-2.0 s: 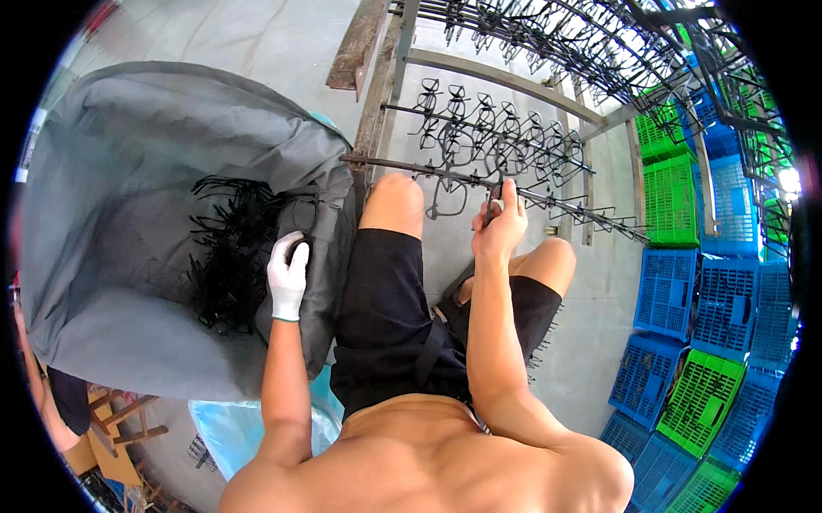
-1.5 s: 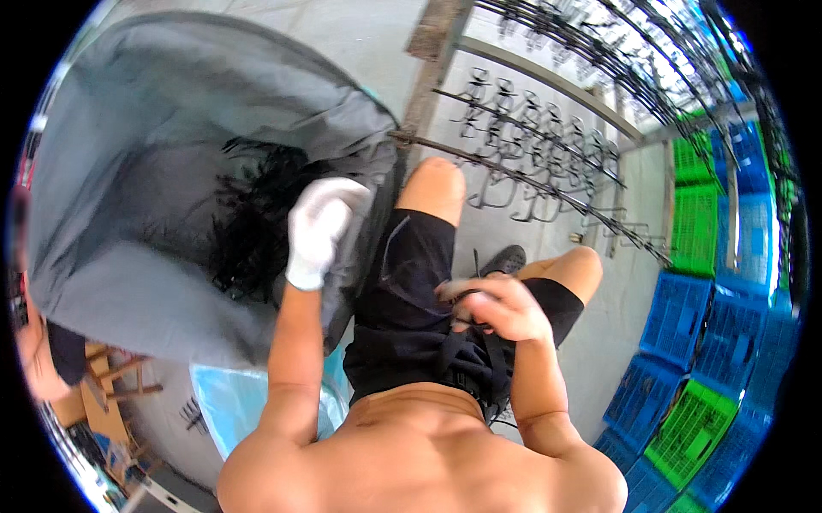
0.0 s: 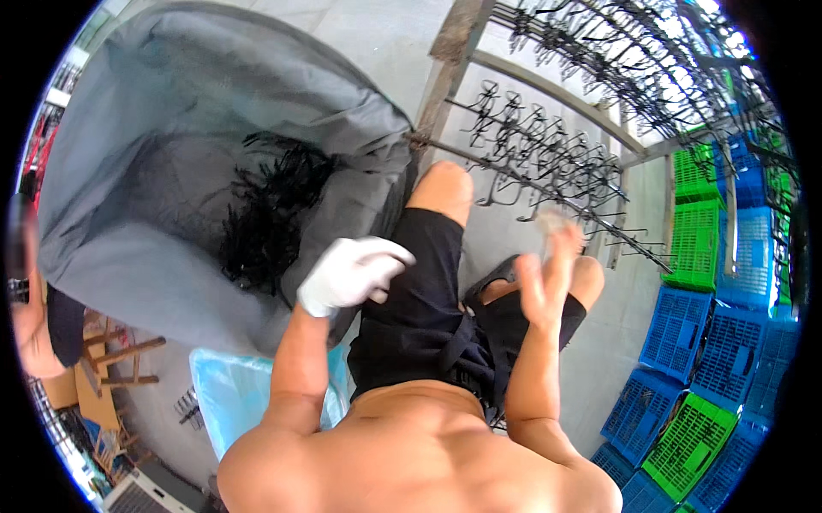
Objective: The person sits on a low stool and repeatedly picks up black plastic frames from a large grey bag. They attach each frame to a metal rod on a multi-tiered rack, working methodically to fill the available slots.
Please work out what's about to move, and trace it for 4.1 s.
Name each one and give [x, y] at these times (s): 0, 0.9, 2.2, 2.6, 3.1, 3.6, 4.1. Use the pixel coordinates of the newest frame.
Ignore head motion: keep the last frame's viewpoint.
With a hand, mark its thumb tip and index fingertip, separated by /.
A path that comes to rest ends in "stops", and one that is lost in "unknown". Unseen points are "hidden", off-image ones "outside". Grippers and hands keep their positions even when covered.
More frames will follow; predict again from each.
black eyeglass frame: [392, 276] [601, 237] [608, 234] stops
black eyeglass frame: hidden [320, 182] [627, 252] [630, 242] stops
black eyeglass frame: hidden hidden [306, 182] [316, 196] [624, 297] [653, 265] [664, 258]
left hand: [386, 257]/[395, 253] [328, 197]/[325, 188] [302, 188]/[302, 183] [318, 197]/[318, 191] [304, 179]/[289, 176] [321, 195]/[321, 181] [361, 222]/[367, 218]
right hand: [528, 254]/[550, 224] [623, 227]/[611, 227] [648, 250]/[636, 246] [645, 250]/[642, 248] [635, 295]/[615, 276] [664, 262]/[653, 259] [655, 261]/[659, 262]

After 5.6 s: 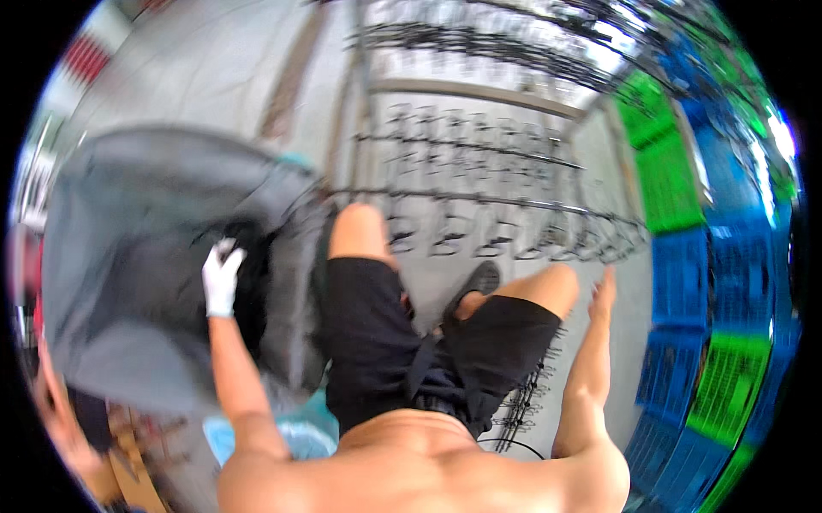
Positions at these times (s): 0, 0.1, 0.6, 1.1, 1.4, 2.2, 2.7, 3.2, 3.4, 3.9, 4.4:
bunch of black eyeglass frames: [231, 241] [214, 254] [248, 271] [262, 258] [253, 262] [264, 261] [308, 268] [302, 269] [304, 270] [310, 272] hidden
black eyeglass frame: hidden hidden hidden [315, 274] [402, 208] [377, 193] stops
black eyeglass frame: hidden hidden hidden hidden hidden hidden [367, 247] [442, 197] [435, 194] stops
black eyeglass frame: hidden hidden hidden hidden hidden hidden hidden hidden hidden [338, 279] [484, 205]
left hand: [236, 256]/[230, 245] [219, 263]/[215, 253] [237, 265]/[238, 255] [283, 261]/[271, 245] [268, 262]/[255, 249] [268, 260]/[259, 244] [296, 265]/[288, 252] [291, 277]/[283, 264] [282, 274]/[283, 267] [267, 271]/[302, 273] [304, 278]/[302, 250]
right hand: [612, 267]/[611, 265] [611, 274]/[612, 274] [293, 277]/[292, 260] [333, 277]/[314, 280] [408, 207]/[399, 195] [363, 226]/[382, 202] [383, 275]/[373, 255] [442, 207]/[438, 202] [448, 200]/[436, 204] [371, 303]/[368, 284] [491, 205]/[486, 200]

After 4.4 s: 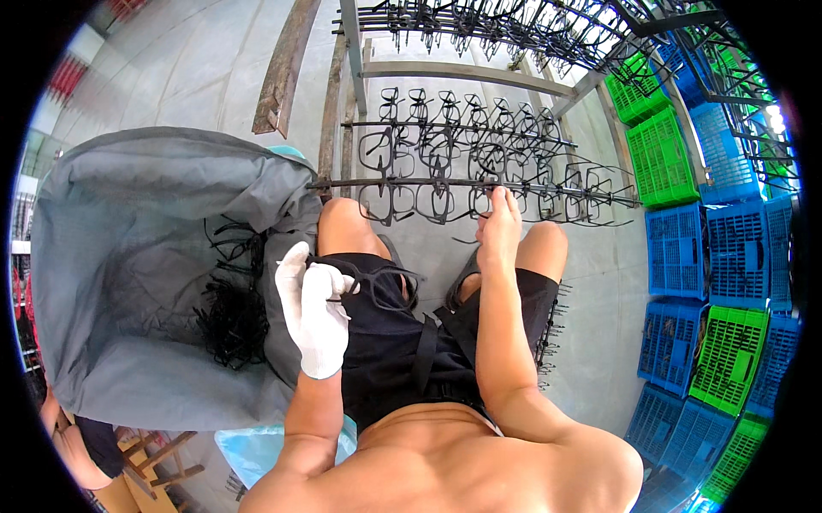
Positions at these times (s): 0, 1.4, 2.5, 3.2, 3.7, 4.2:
black eyeglass frame: [366, 282] [592, 233] [529, 188] [529, 188] hidden hidden
bunch of black eyeglass frames: hidden [243, 240] [214, 255] [341, 269] [388, 283] [417, 284]
black eyeglass frame: hidden hidden hidden hidden [660, 211] [556, 187]
left hand: [314, 273]/[310, 243] [261, 244]/[252, 237] [203, 249]/[218, 229] [355, 284]/[361, 256] [411, 302]/[408, 259] [425, 306]/[429, 269]
right hand: [497, 185]/[490, 180] [614, 233]/[604, 206] [535, 197]/[550, 190] [394, 270]/[391, 259] [661, 246]/[661, 213] [577, 184]/[566, 183]

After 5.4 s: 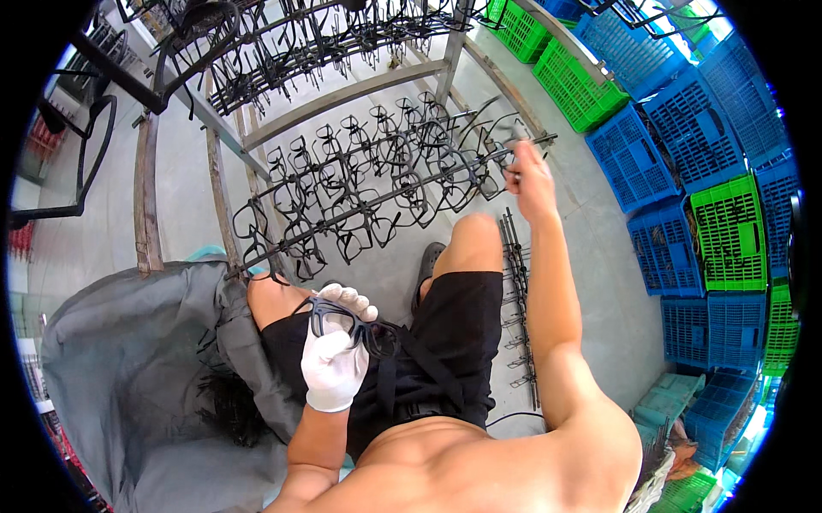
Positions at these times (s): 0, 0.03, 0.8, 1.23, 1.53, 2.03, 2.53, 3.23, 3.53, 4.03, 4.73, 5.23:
black metal rod with clips: [396, 195] [396, 195] [396, 195] [396, 195] [395, 194] [399, 197] [372, 143] [347, 94] [347, 101] [336, 87] [340, 99] [340, 99]
black eyeglass frame: [507, 144] [489, 142] [491, 159] [491, 159] [491, 159] hidden hidden hidden hidden hidden hidden hidden
black eyeglass frame: hidden hidden [410, 264] [528, 140] [505, 145] hidden hidden hidden hidden hidden hidden hidden
black eyeglass frame: hidden hidden [404, 296] [284, 326] [214, 302] [233, 311] [207, 244] [208, 241] [246, 288] [289, 311] [350, 317] [341, 283]
left hand: [344, 332]/[337, 294] [348, 335]/[340, 292] [406, 287]/[397, 278] [266, 299]/[287, 307] [224, 280]/[216, 261] [248, 275]/[239, 263] [217, 202]/[208, 186] [208, 220]/[208, 227] [266, 266]/[264, 260] [309, 282]/[305, 272] [391, 307]/[388, 300] [373, 285]/[370, 285]
right hand: [521, 145]/[510, 143] [509, 143]/[498, 148] [446, 290]/[443, 254] [550, 131]/[538, 132] [523, 129]/[513, 138] [551, 136]/[554, 119] [539, 124]/[535, 116] [469, 62]/[467, 60] [460, 69]/[460, 64] [466, 79]/[466, 70] [518, 357]/[524, 360] [521, 369]/[528, 371]

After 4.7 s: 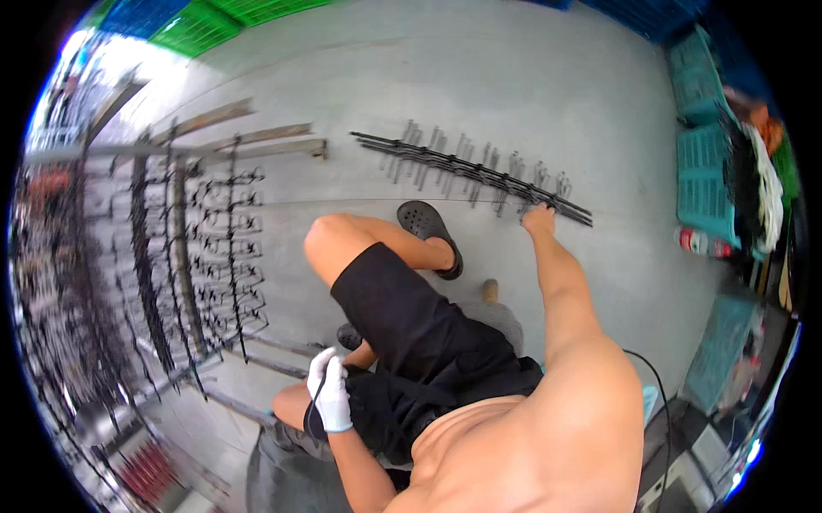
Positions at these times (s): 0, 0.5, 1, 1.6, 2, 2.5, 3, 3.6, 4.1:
black metal rod with clips: [469, 167] [470, 178] [490, 173] [329, 230] [271, 260] [281, 236] [260, 280] stops
black eyeglass frame: [316, 398] [296, 380] [295, 366] [288, 382] [299, 374] [309, 401] [348, 402] [331, 399] [265, 367]
left hand: [334, 359]/[332, 350] [322, 342]/[325, 340] [305, 322]/[305, 312] [225, 372]/[232, 359] [254, 393]/[256, 388] [279, 407]/[276, 397] [353, 404]/[327, 381] [318, 450]/[314, 443] [373, 452]/[375, 454]
right hand: [528, 213]/[537, 207] [546, 213]/[555, 207] [560, 216]/[574, 211] [557, 45]/[565, 33] [263, 135]/[244, 126] [266, 145]/[249, 131] [351, 423]/[327, 424] [318, 416]/[347, 420] [250, 381]/[247, 368]

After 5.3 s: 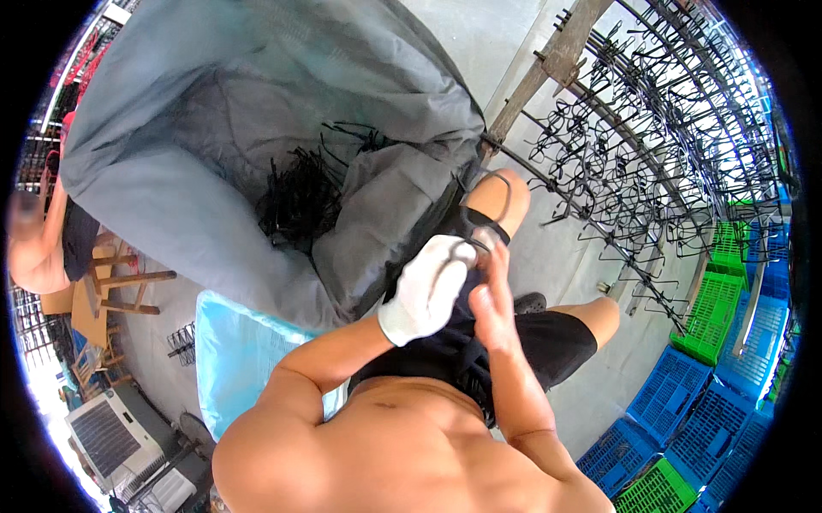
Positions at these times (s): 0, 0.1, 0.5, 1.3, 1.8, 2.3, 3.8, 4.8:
black eyeglass frame: [482, 231] [498, 229] [546, 320] [599, 233] [597, 227] [597, 227] [597, 227] hidden
black eyeglass frame: hidden hidden hidden [365, 149] [358, 181] [595, 309] [620, 252] hidden
black eyeglass frame: hidden hidden hidden hidden hidden hidden [651, 307] [635, 263]
black eyeglass frame: hidden hidden hidden hidden hidden hidden [337, 177] [497, 281]
left hand: [463, 266]/[469, 253] [473, 276]/[487, 265] [418, 127]/[430, 162] [350, 146]/[358, 135] [359, 175]/[362, 165] [368, 176]/[355, 162] [341, 176]/[343, 170] [467, 284]/[477, 280]
right hand: [478, 288]/[480, 238] [487, 277]/[480, 240] [566, 318]/[543, 271] [611, 228]/[600, 230] [535, 232]/[561, 218] [613, 314]/[590, 277] [671, 318]/[667, 294] [631, 280]/[645, 278]

